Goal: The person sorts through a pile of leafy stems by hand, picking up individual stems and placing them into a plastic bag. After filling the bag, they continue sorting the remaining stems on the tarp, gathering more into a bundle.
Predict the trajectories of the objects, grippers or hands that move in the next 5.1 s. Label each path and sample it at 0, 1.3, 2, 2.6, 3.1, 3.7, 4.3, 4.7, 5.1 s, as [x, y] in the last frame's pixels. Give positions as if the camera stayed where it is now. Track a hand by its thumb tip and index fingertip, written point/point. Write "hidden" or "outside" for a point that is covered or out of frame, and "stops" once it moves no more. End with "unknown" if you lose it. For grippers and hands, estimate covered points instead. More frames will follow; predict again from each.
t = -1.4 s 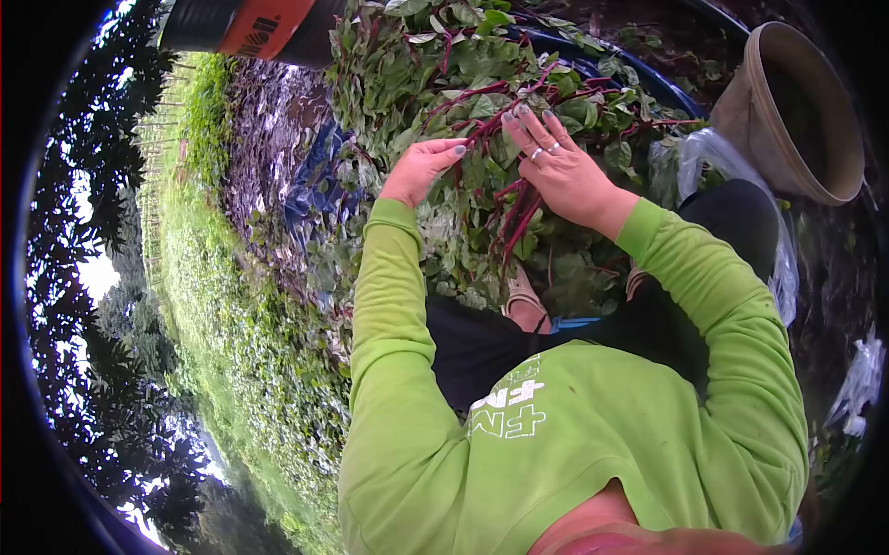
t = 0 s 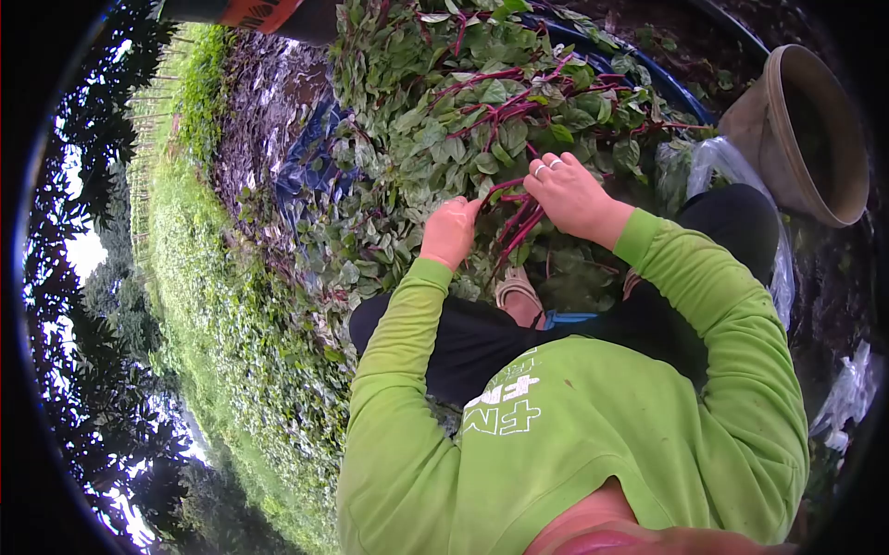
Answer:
bundle of red-stemmed leafy greens: [522, 219] [543, 184] [523, 229] [525, 240] [527, 247] [523, 248] [512, 223] [513, 230] [514, 230]
red leafy stem: hidden hidden hidden hidden [519, 109] [456, 146] [492, 189] hidden hidden
left hand: [472, 215]/[478, 203] [458, 164]/[471, 147] [460, 169]/[467, 165] [454, 191]/[455, 197] [483, 118]/[498, 107] [420, 157]/[424, 149] [471, 184]/[475, 177] [406, 194]/[384, 186] [478, 190]/[479, 186]
right hand: [543, 195]/[538, 187] [569, 160]/[566, 152] [540, 199]/[535, 195] [535, 217]/[533, 213] [535, 223]/[529, 217] [538, 223]/[532, 216] [529, 203]/[526, 194] [530, 209]/[526, 203] [524, 210]/[518, 203]

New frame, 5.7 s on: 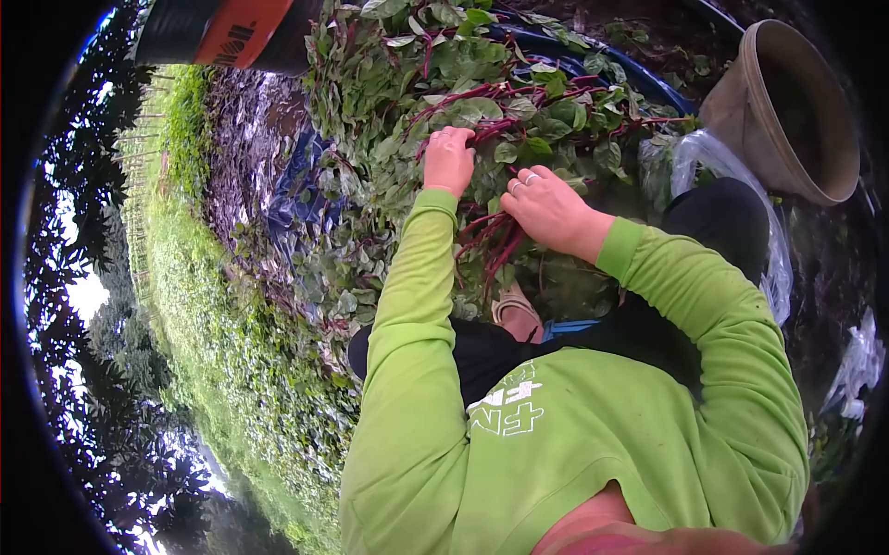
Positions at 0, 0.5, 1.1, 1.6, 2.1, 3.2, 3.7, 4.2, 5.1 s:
bundle of red-stemmed leafy greens: [503, 236] [498, 225] [500, 238] [505, 228] [501, 216] [503, 231] [498, 231] [497, 241] [504, 228]
red leafy stem: hidden hidden [480, 133] [485, 132] [486, 152] hidden hidden hidden hidden
left hand: [470, 149]/[472, 138] [489, 179]/[492, 171] [428, 143]/[437, 141] [462, 141]/[447, 141] [468, 165]/[468, 160] [515, 242]/[497, 218] [455, 144]/[451, 136] [465, 176]/[466, 173] [455, 113]/[448, 101]
right hand: [519, 211]/[520, 206] [521, 201]/[516, 191] [516, 212]/[513, 205] [525, 201]/[524, 193] [525, 183]/[519, 174] [517, 233]/[503, 214] [521, 204]/[517, 201] [512, 211]/[510, 202] [522, 201]/[516, 196]

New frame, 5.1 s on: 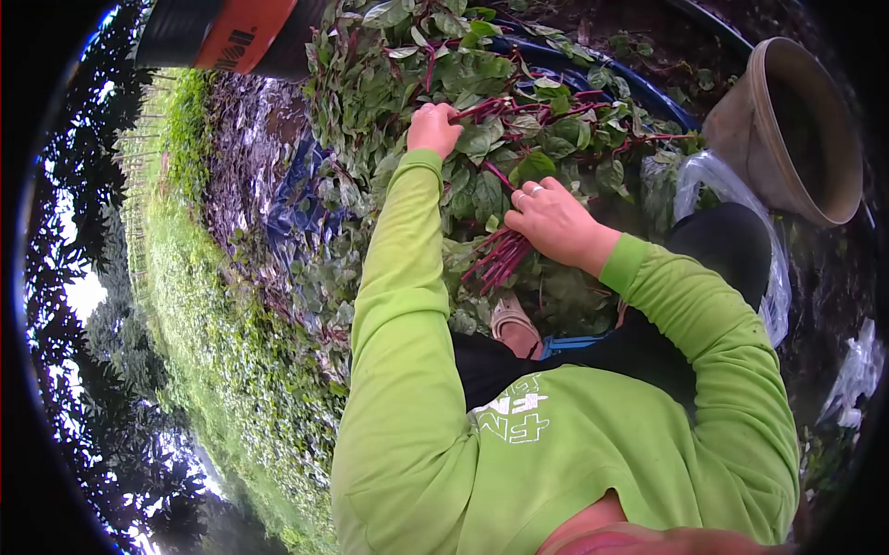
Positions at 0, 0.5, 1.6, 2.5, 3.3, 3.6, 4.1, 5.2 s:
bundle of red-stemmed leafy greens: [506, 251] [506, 245] [501, 253] [502, 248] [496, 269] [494, 260] [503, 256] [507, 252]
red leafy stem: [475, 111] [484, 203] hidden hidden hidden hidden hidden hidden
red leafy stem: hidden hidden hidden hidden hidden [496, 114] [519, 160] hidden
left hand: [458, 128]/[450, 116] [479, 214]/[472, 200] [489, 224]/[507, 213] [492, 201]/[490, 201] [364, 209]/[337, 208] [472, 122]/[477, 111] [499, 178]/[503, 165] [494, 224]/[504, 215]
right hand: [525, 224]/[519, 219] [517, 219]/[518, 215] [517, 222]/[515, 214] [522, 224]/[519, 213] [514, 247]/[509, 239] [509, 238]/[505, 231] [520, 229]/[517, 221] [530, 223]/[522, 207]

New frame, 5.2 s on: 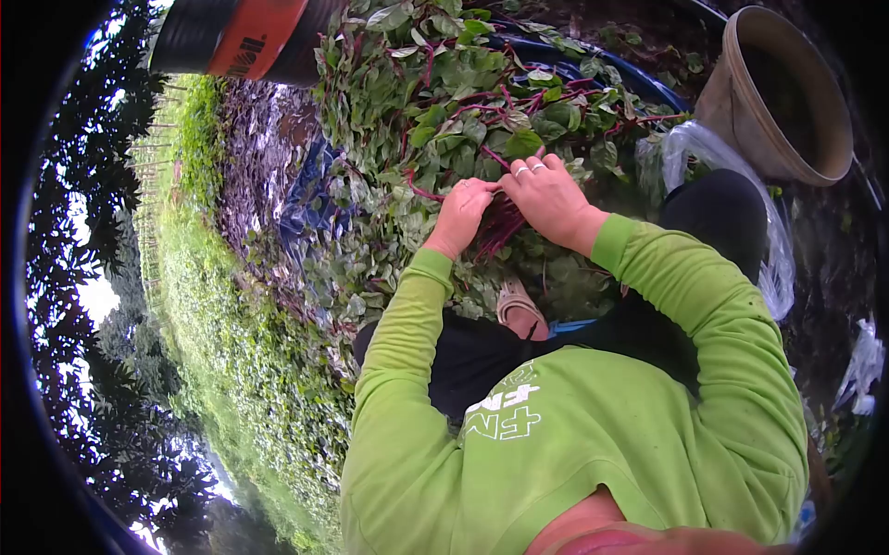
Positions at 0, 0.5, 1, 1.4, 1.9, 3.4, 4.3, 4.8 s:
bundle of red-stemmed leafy greens: [501, 222] [497, 241] [502, 242] [505, 256] [512, 270] [510, 249] [502, 253] [501, 262]
left hand: [489, 197]/[498, 190] [504, 178]/[521, 157] [404, 265]/[411, 258] [436, 274]/[434, 265] [401, 258]/[402, 249] [449, 124]/[451, 111] [511, 180]/[514, 184] [358, 200]/[377, 213]
right hand: [522, 194]/[513, 180] [510, 215]/[501, 209] [521, 211]/[506, 203] [521, 233]/[507, 226] [525, 242]/[515, 240] [519, 222]/[492, 215] [508, 233]/[498, 226] [505, 242]/[494, 232]

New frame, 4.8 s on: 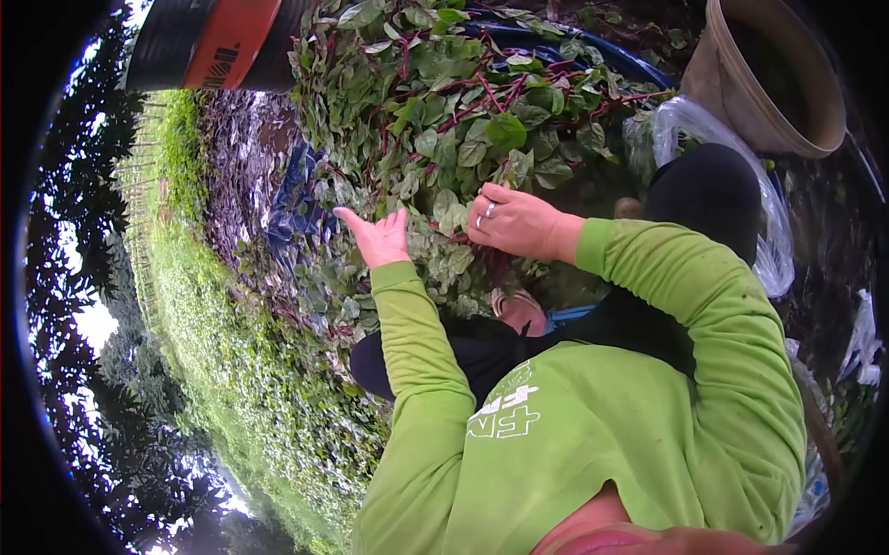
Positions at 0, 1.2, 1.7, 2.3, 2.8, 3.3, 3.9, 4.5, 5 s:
bundle of red-stemmed leafy greens: [492, 255] [505, 272] [504, 242] [496, 226] [497, 228] [512, 256] [517, 242] [509, 237] [510, 239]
red leafy stem: hidden hidden hidden hidden hidden hidden [482, 165] [470, 195] hidden
left hand: [340, 203]/[361, 214] [490, 198]/[487, 183] [484, 205]/[494, 194] [439, 96]/[439, 90] [476, 176]/[479, 169] [484, 176]/[491, 157] [457, 183]/[465, 168] [441, 203]/[455, 170] [480, 208]/[474, 197]
right hand: [493, 234]/[482, 224] [504, 252]/[500, 244] [508, 213]/[502, 206] [507, 201]/[502, 194] [502, 199]/[492, 182] [523, 231]/[514, 223] [528, 219]/[513, 204] [520, 212]/[511, 203] [518, 215]/[508, 205]

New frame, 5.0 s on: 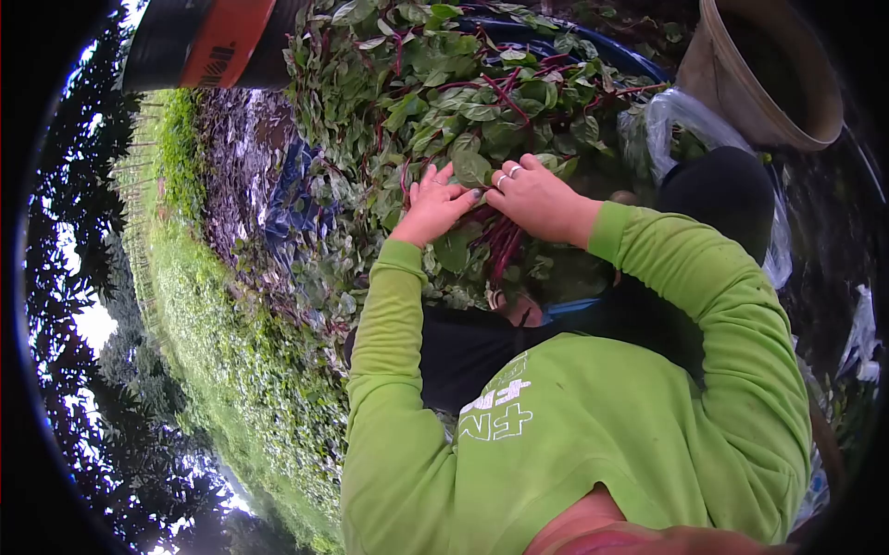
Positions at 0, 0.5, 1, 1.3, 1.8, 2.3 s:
bundle of red-stemmed leafy greens: [503, 232] [502, 240] [512, 229] [526, 242] [518, 223] [521, 236]
left hand: [473, 201]/[467, 190] [371, 186]/[373, 190] [463, 166]/[453, 164] [525, 118]/[501, 116] [476, 182]/[482, 169] [508, 199]/[513, 189]
right hand: [511, 207]/[500, 198] [510, 214]/[495, 206] [524, 209]/[518, 201] [534, 214]/[523, 202] [524, 198]/[515, 183] [532, 210]/[517, 202]

